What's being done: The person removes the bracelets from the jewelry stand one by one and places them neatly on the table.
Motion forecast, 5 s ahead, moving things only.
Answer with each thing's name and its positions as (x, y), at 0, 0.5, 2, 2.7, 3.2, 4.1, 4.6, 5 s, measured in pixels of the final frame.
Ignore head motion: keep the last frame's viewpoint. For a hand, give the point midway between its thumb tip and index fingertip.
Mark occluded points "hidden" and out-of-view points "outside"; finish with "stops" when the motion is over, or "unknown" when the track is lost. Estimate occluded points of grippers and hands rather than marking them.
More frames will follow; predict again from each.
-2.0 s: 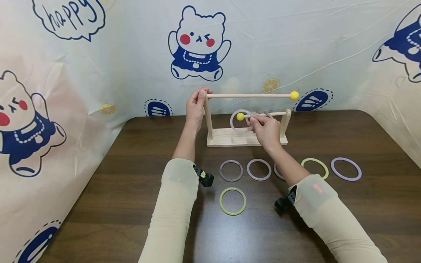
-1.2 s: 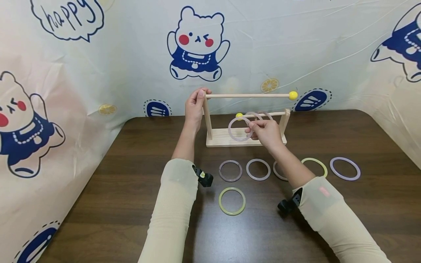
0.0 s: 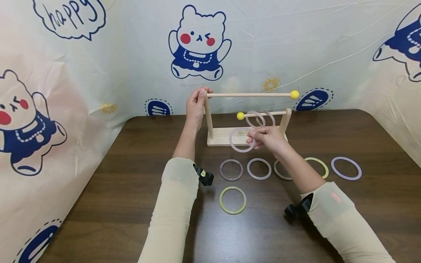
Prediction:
pale lilac translucent bangle: (242, 140) (245, 146) (252, 165) (257, 173) (259, 184) (262, 193) (264, 199) (264, 200)
right hand: (244, 134) (246, 140) (251, 157) (254, 165) (255, 174) (256, 183) (258, 189) (259, 189)

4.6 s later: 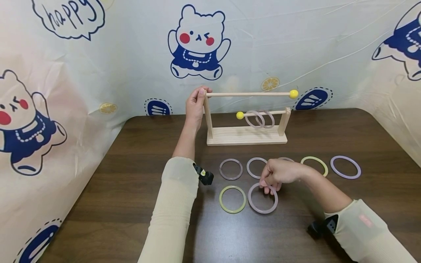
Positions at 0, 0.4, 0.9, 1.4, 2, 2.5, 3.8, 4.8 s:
right hand: (258, 188) (258, 188) (259, 187) (263, 186) (262, 182) (262, 182) (257, 162) (255, 137)

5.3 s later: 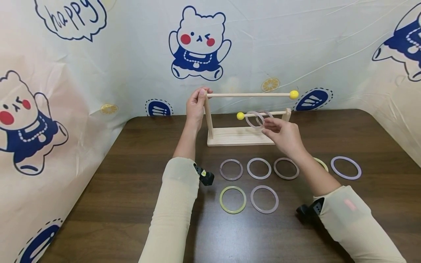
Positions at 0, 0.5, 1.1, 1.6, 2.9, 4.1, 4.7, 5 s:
pale pink translucent bangle: (255, 120) (255, 120) (255, 120) (255, 119) (253, 118) (247, 117) (242, 117) (241, 117)
right hand: (258, 125) (259, 121) (257, 120) (254, 120) (253, 117) (246, 116) (241, 116) (241, 116)

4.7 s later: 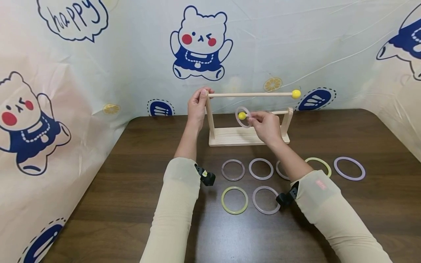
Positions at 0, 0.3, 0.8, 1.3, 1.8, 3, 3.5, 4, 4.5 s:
pale pink translucent bangle: (243, 117) (243, 117) (245, 118) (245, 120) (248, 124) (262, 134) (267, 139) (273, 145) (275, 158)
right hand: (243, 116) (242, 116) (245, 117) (246, 119) (249, 124) (265, 134) (270, 139) (276, 145) (277, 157)

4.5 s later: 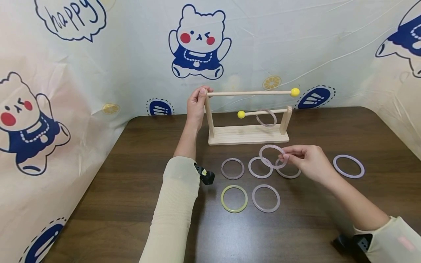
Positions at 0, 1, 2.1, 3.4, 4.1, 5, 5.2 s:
pale pink translucent bangle: (274, 156) (281, 168) (292, 185) (298, 196) stops
right hand: (276, 155) (285, 165) (293, 178) (298, 188) stops

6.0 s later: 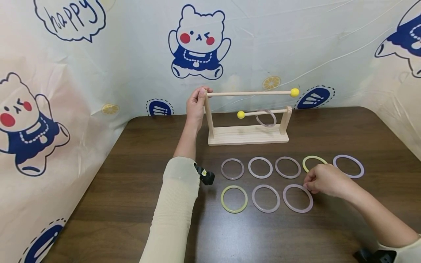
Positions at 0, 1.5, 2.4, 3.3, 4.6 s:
right hand: (300, 189) (292, 156) (285, 141) (276, 125) (272, 113)

